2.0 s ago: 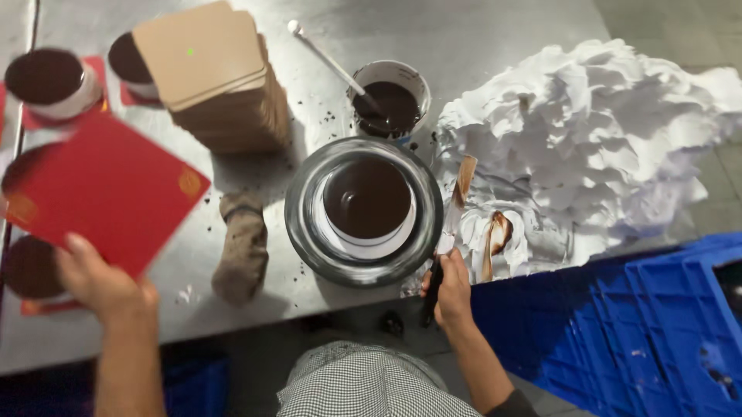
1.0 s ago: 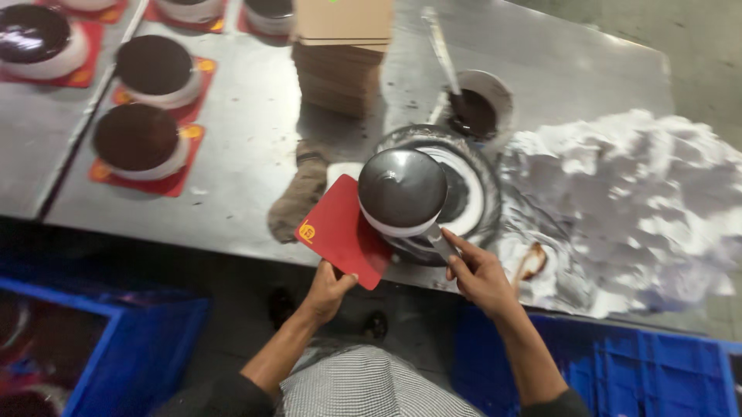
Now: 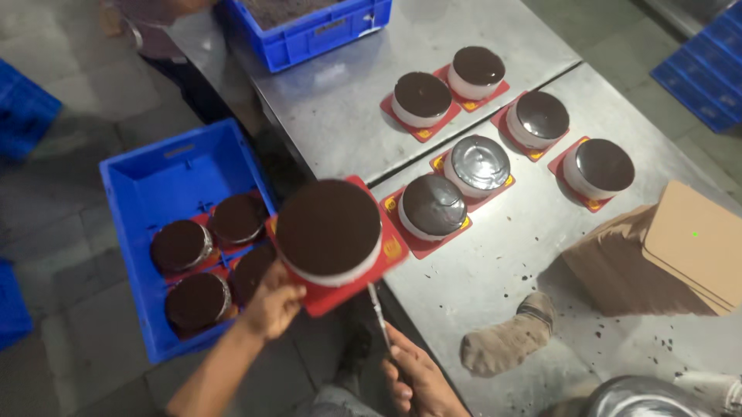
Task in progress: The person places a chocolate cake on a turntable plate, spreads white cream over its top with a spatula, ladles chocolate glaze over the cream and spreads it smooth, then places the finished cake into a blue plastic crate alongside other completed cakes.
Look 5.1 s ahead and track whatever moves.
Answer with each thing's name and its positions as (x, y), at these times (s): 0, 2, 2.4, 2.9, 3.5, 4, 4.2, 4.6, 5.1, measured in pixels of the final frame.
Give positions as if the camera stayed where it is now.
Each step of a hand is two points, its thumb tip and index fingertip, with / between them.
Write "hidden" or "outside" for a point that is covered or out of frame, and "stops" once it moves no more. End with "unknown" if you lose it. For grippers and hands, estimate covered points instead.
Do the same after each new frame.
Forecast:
metal spatula with black handle: (380, 322) outside outside outside outside outside outside outside outside
right hand: (394, 351)/(380, 323) outside outside outside outside outside outside outside outside

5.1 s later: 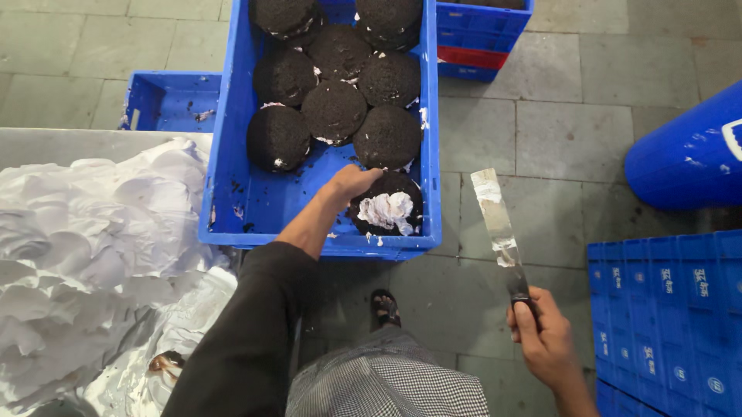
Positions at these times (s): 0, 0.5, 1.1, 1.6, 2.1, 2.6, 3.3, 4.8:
metal spatula with black handle: (503, 246) (508, 257) (327, 229) outside (190, 381) outside outside outside
chocolate sponge cake with cream dollop: (386, 205) (388, 200) (155, 362) outside outside outside outside outside
left hand: (385, 168)/(374, 180) (388, 186)/(387, 185) outside/(105, 363) outside outside outside outside outside
right hand: (519, 307)/(514, 297) (524, 318)/(519, 308) (362, 278)/(362, 270) outside (211, 393)/(201, 374) outside outside outside

